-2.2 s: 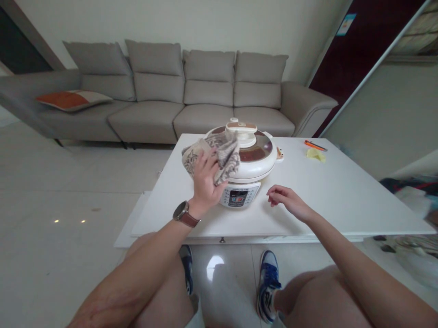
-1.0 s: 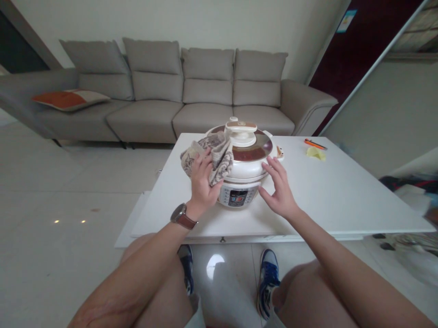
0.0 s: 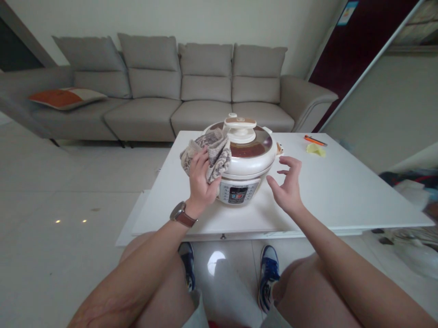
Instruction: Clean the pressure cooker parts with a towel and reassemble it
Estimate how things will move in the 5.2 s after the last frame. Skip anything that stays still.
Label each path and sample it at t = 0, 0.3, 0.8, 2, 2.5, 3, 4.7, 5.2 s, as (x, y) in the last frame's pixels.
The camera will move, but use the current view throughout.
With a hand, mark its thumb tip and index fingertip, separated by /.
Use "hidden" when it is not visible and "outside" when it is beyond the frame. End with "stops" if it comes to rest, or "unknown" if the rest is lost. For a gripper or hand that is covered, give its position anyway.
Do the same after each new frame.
beige patterned towel: (207, 152) (207, 151) (221, 165) hidden (199, 180) hidden hidden (199, 164)
left hand: (221, 174)/(218, 156) (217, 170)/(210, 151) (239, 197)/(242, 174) unknown
right hand: (267, 176)/(276, 159) (266, 177)/(271, 161) (268, 177)/(270, 163) (269, 179)/(272, 163) (269, 178)/(272, 162) (269, 180)/(272, 164) (268, 180)/(270, 169) (269, 180)/(270, 169)

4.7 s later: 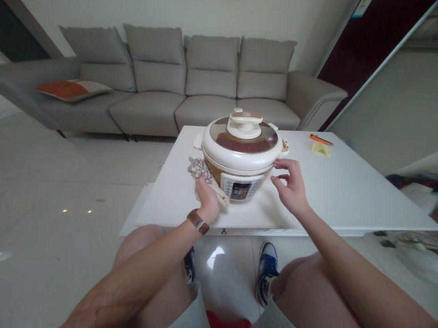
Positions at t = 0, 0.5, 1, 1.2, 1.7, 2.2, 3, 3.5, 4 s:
beige patterned towel: hidden (203, 158) (221, 150) (212, 143) (232, 139) (230, 141) (243, 187) (243, 188) (247, 205)
right hand: (271, 177)/(274, 165) (272, 177)/(274, 166) (276, 175)/(279, 164) (277, 174)/(279, 163) (282, 176)/(283, 167) (281, 178)/(280, 171) (289, 177)/(289, 171) (292, 177)/(291, 172) (289, 178)/(288, 174)

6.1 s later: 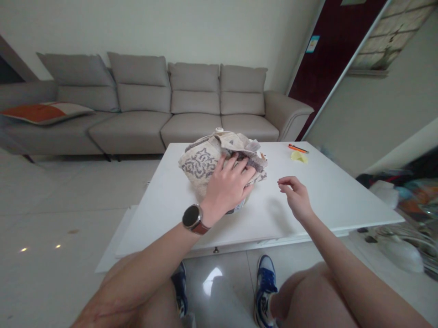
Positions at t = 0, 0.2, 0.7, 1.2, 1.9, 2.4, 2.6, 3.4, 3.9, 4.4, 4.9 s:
beige patterned towel: (220, 162) (234, 176) (241, 210) (232, 206) (218, 179) (205, 155) (206, 155) (194, 147) (220, 165) (210, 149) (243, 170)
left hand: (251, 182)/(252, 172) (261, 205)/(262, 194) (248, 230)/(258, 229) (235, 235)/(241, 225) unknown
right hand: (279, 185)/(279, 183) (280, 184)/(279, 182) (284, 184)/(283, 183) (280, 183)/(279, 182) (275, 185)/(273, 185) (270, 187)/(269, 187) (270, 188)/(269, 188) (267, 189)/(266, 190) (264, 190)/(263, 191) (269, 192)/(268, 193) (269, 192)/(267, 192)

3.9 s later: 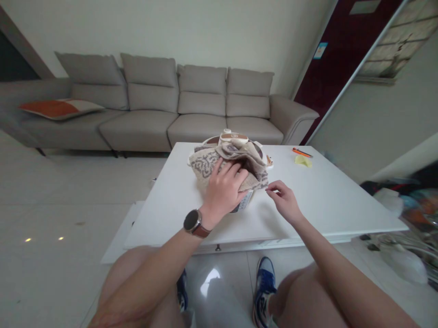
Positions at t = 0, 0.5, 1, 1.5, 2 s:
beige patterned towel: (228, 165) (219, 149) (249, 171) (255, 170) (250, 175)
left hand: (245, 185)/(246, 176) (216, 158)/(214, 150) (265, 191)/(266, 182) (278, 189)/(278, 181) (263, 197)/(265, 187)
right hand: (267, 191)/(266, 192) (273, 193)/(271, 194) (273, 193)/(271, 193) (275, 193)/(272, 189) (281, 191)/(279, 191)

